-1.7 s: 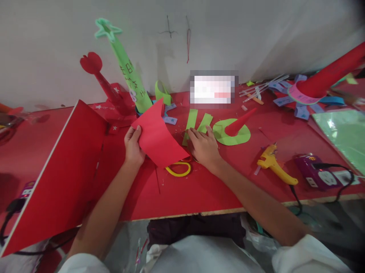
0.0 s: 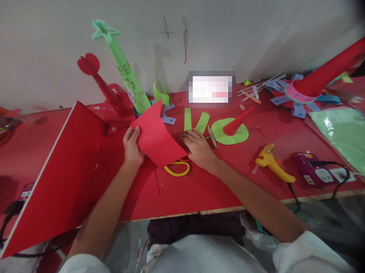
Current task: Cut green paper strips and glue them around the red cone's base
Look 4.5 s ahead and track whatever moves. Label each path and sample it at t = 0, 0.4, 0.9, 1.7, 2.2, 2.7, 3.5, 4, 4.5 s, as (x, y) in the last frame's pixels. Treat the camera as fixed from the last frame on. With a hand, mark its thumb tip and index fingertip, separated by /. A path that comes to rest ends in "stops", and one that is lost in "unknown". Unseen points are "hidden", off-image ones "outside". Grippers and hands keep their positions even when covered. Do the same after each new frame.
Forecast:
red paper sheet: (156, 138) (156, 138) (156, 138) (157, 138) (156, 139) (157, 139) (159, 139) (158, 136) (170, 142)
left hand: (141, 126)/(140, 125) (142, 126)/(140, 125) (141, 126)/(140, 126) (140, 126)/(139, 127) (140, 126)/(140, 126) (141, 126)/(140, 127) (141, 127)/(142, 128) (139, 126)/(142, 128) (159, 139)/(163, 134)
right hand: (189, 146)/(179, 142) (189, 147)/(178, 142) (186, 148)/(176, 143) (180, 152)/(172, 147) (179, 154)/(172, 148) (178, 155)/(172, 149) (178, 147)/(175, 136) (178, 146)/(180, 146) (182, 139)/(183, 140)

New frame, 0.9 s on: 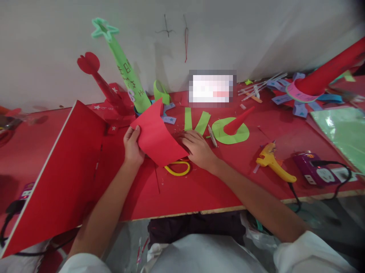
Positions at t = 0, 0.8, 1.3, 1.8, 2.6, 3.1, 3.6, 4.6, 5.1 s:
red paper sheet: (157, 137) (157, 138) (157, 138) (157, 138) (159, 138) (158, 136) (170, 141) (170, 143) (116, 118)
left hand: (141, 125)/(140, 126) (140, 125)/(139, 126) (140, 125)/(140, 126) (141, 126)/(140, 126) (142, 126)/(142, 127) (139, 126)/(142, 127) (160, 138)/(164, 133) (153, 134)/(154, 129) (102, 124)/(101, 123)
right hand: (186, 147)/(176, 143) (181, 151)/(173, 146) (179, 154)/(172, 148) (178, 155)/(173, 149) (179, 146)/(175, 136) (178, 146)/(180, 146) (183, 139)/(183, 140) (186, 132)/(183, 136) (190, 134)/(186, 137)

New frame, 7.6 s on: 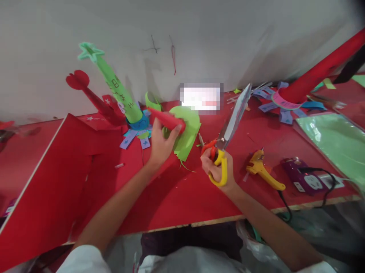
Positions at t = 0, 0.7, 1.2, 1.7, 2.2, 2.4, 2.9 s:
scissors with yellow and red handles: (221, 146) (185, 140) (189, 141) (187, 141) (190, 140) (182, 145) (178, 144)
red cone with green round base: (178, 126) (172, 150) (175, 149) (175, 148) (175, 148) (173, 151) (165, 141)
left hand: (181, 125)/(173, 116) (154, 142)/(152, 131) (168, 156)/(168, 142) (170, 156)/(155, 129) (173, 159)/(171, 143) (172, 158)/(172, 145) (169, 149)/(166, 135)
right hand: (199, 156)/(207, 160) (180, 147)/(192, 146) (184, 145)/(195, 146) (183, 146)/(196, 146) (185, 145)/(196, 146) (180, 150)/(192, 148) (181, 151)/(191, 151)

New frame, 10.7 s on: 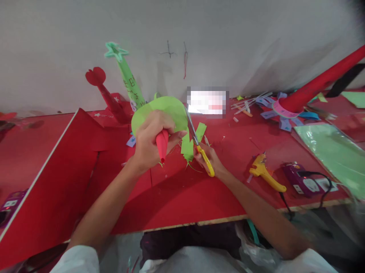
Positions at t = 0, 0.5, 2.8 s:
red cone with green round base: (161, 130) (161, 130) (157, 137)
left hand: (184, 134)/(169, 135) (184, 136)/(170, 138) (179, 145)/(165, 147)

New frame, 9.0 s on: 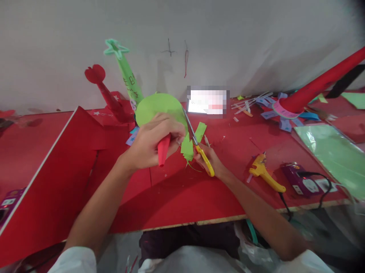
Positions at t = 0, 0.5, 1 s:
left hand: (181, 140)/(183, 141) (189, 151)/(187, 149) (187, 152)/(184, 151)

